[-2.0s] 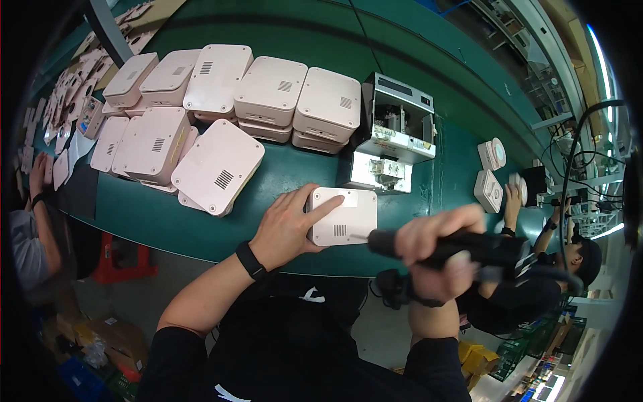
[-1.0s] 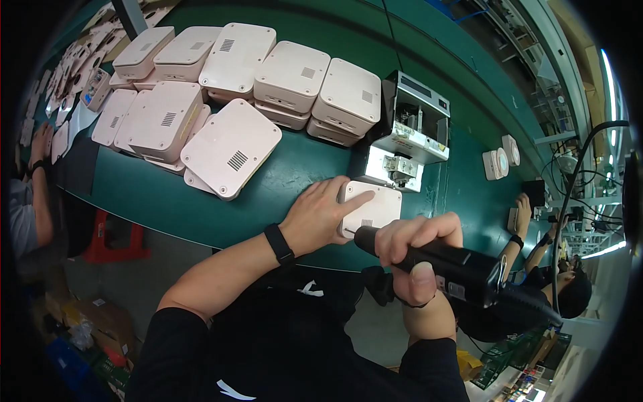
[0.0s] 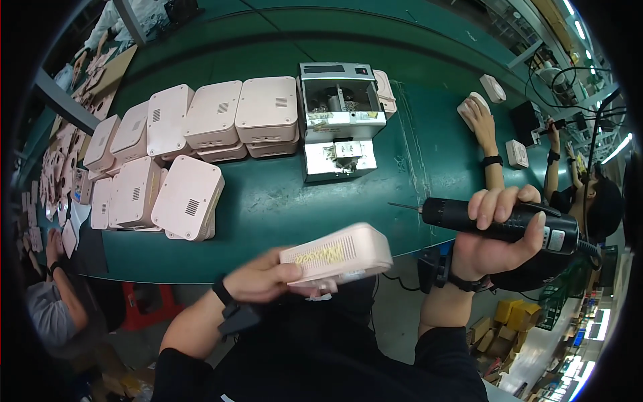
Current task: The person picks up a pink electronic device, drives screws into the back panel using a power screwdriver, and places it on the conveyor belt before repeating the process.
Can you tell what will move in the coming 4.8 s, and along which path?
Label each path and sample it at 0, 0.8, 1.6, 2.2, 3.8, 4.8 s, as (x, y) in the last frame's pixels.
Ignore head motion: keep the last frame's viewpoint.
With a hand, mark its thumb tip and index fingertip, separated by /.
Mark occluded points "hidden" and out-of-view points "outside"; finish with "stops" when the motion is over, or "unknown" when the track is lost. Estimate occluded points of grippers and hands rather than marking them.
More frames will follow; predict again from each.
black power screwdriver: (497, 221) (470, 233) (427, 220) (479, 217) (467, 223) (425, 160)
pink electronic device: (337, 257) (319, 217) (309, 213) (314, 217) (465, 168) (465, 168)
pink electronic device: (187, 196) (187, 196) (187, 196) (187, 196) (310, 241) hidden
left hand: (302, 266)/(330, 251) (305, 247)/(300, 203) (304, 249)/(302, 203) (299, 252)/(290, 204) (295, 272)/(303, 239) unknown
right hand: (545, 219)/(524, 190) (502, 232)/(479, 203) (414, 221)/(414, 196) (531, 215)/(507, 189) (480, 212)/(470, 193) (409, 142)/(408, 133)

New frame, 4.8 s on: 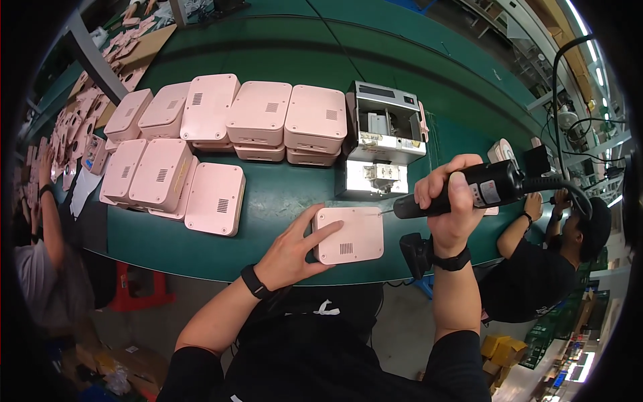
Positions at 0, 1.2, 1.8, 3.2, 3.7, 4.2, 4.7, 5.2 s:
black power screwdriver: (462, 192) (472, 170) (447, 178) (445, 187) (411, 198) (469, 181) (459, 232) (444, 247)
pink electronic device: hidden (343, 224) hidden (364, 228) (360, 230) (340, 228) stops
right hand: (452, 174)/(450, 166) (469, 147)/(465, 135) (437, 162)/(433, 149) (445, 169)/(437, 155) (388, 195)/(395, 173) (478, 164)/(468, 148) (467, 226)/(461, 204) (444, 245)/(442, 222)

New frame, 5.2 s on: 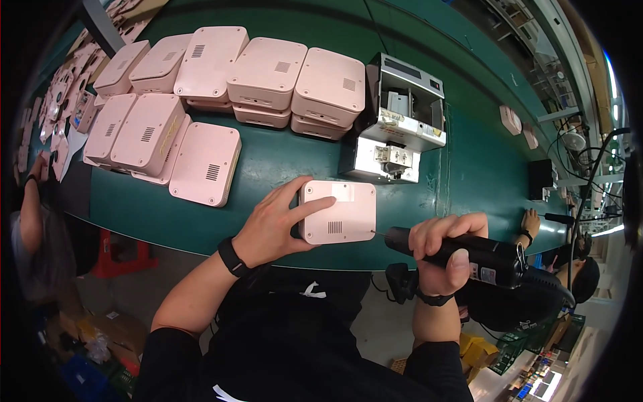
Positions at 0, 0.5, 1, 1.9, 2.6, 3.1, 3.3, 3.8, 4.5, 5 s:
black power screwdriver: (457, 255) (496, 217) (472, 237) (465, 248) (440, 291) (392, 280) (386, 278) (482, 312) (484, 293) (451, 295)
pink electronic device: (338, 212) (345, 210) (344, 208) (345, 207) (345, 208) (337, 209) (337, 210) (329, 220) (383, 226) (376, 226)
left hand: (312, 242)/(332, 202) (319, 238)/(338, 197) (322, 235)/(340, 196) (322, 235)/(341, 196) (326, 236)/(344, 196) (328, 235)/(345, 194) (328, 234)/(344, 197) (315, 242)/(320, 195) (333, 245)/(357, 208) (331, 246)/(358, 211)
right hand: (459, 254)/(457, 227) (508, 208)/(500, 184) (488, 231)/(477, 200) (458, 251)/(455, 215) (432, 324)/(438, 255) (365, 311)/(388, 246) (358, 300)/(382, 241) (486, 344)/(490, 285) (486, 298)/(481, 265) (423, 300)/(436, 264)

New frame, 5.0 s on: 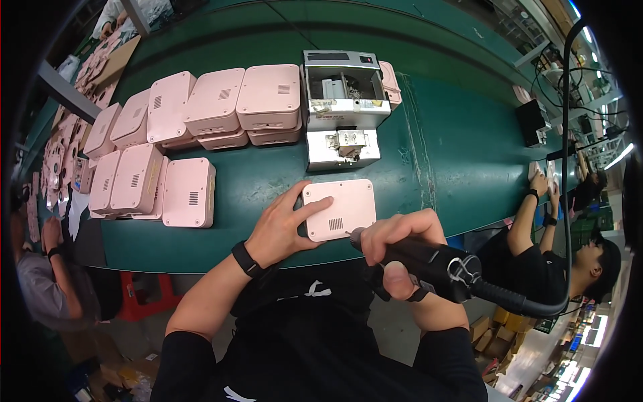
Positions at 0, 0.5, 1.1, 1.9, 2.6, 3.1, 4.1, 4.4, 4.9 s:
black power screwdriver: (420, 261) (433, 281) (437, 276) (448, 252) (455, 301) (498, 293) (489, 342) (496, 338) (484, 355)
pink electronic device: (340, 209) (351, 214) (440, 194) (489, 178) (454, 204) (383, 257) (352, 294) (368, 298) (368, 305)
left hand: (318, 240)/(331, 201) (329, 225)/(327, 199) (417, 181)/(406, 199) (391, 209)/(386, 179) (400, 233)/(441, 202) (319, 260)/(354, 238) (302, 345)/(342, 284) (303, 338)/(352, 276) (305, 354)/(351, 276)
right hand: (384, 271)/(399, 232) (416, 297)/(434, 266) (412, 276)/(430, 257) (433, 248)/(438, 235) (445, 298)/(455, 285) (515, 308)/(507, 281) (507, 391)/(521, 355) (518, 396)/(530, 358) outside/(523, 378)

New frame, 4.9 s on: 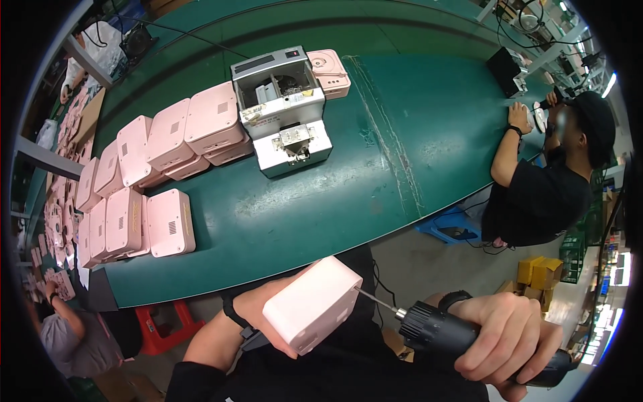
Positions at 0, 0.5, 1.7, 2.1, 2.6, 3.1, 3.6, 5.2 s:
black power screwdriver: (477, 344) (518, 312) (386, 178) (337, 89) (340, 128) (330, 139) (333, 112) (336, 107)
pink electronic device: (312, 305) (372, 217) (411, 87) stops
pink electronic device: (171, 223) (171, 223) (227, 245) (275, 217) (275, 215) (276, 216) (296, 207) (299, 207)
left hand: (294, 357)/(326, 274) (373, 246)/(365, 210) (243, 270)/(238, 235) (281, 244)/(267, 198) (277, 246)/(264, 195) (279, 247)/(266, 196) (296, 237)/(289, 187) (299, 238)/(292, 186)
right hand: outside/(528, 369) (544, 349)/(544, 315) (397, 162)/(384, 129) (315, 61)/(314, 61) (319, 113)/(318, 107) (311, 130)/(314, 121) (322, 84)/(318, 81) (339, 78)/(330, 70)

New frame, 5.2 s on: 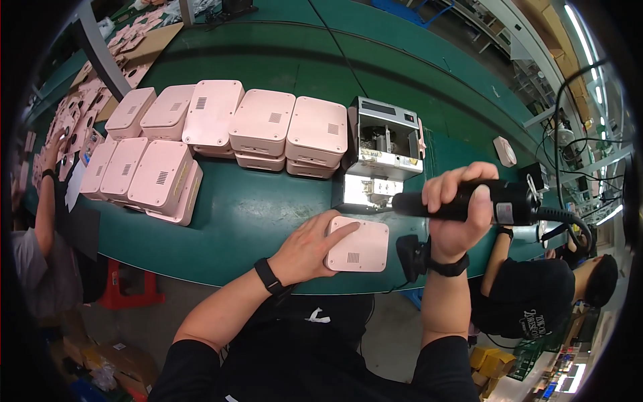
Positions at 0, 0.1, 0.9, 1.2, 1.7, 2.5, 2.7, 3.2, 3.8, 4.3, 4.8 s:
black power screwdriver: (464, 203) (451, 181) (433, 232) (423, 229) (419, 222) (462, 197) (453, 210) (457, 260) (459, 260) (501, 260) (501, 196)
pink electronic device: (357, 245) (364, 247) (368, 248) (367, 249) (369, 247) (348, 251) (328, 243) stops
left hand: (336, 269)/(356, 225) (342, 270)/(365, 226) (348, 271)/(365, 236) (347, 271)/(364, 236) (347, 271)/(365, 237) (331, 275)/(348, 234) (312, 267)/(325, 222) (307, 269)/(319, 222) (306, 285)/(305, 234) (306, 279)/(301, 228) (308, 276)/(312, 227)
right hand: (480, 189)/(469, 174) (456, 163)/(448, 155) (439, 237)/(431, 206) (421, 233)/(417, 207) (411, 224)/(410, 201) (473, 181)/(462, 167) (464, 193)/(451, 182) (461, 249)/(454, 238) (458, 254)/(452, 243) (530, 271)/(522, 234) (519, 179)/(509, 162)

